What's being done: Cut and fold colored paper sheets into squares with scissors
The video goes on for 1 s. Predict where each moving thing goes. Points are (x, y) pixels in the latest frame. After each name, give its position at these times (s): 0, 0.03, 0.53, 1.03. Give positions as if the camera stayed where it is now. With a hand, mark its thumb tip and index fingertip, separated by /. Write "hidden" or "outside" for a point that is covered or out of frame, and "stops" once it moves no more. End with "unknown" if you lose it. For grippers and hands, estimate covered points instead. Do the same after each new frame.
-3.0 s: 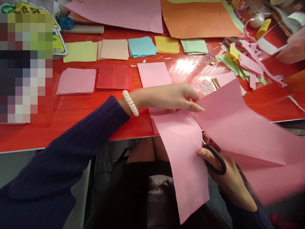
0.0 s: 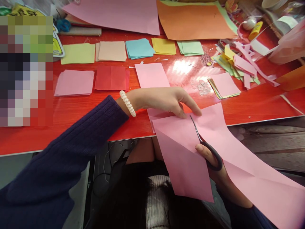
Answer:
large creased pink paper sheet: (212, 137) (212, 137) (212, 137) (213, 129)
left hand: (184, 117)/(205, 121) (184, 117)/(206, 121) (183, 121)/(205, 123) (180, 111)/(198, 110)

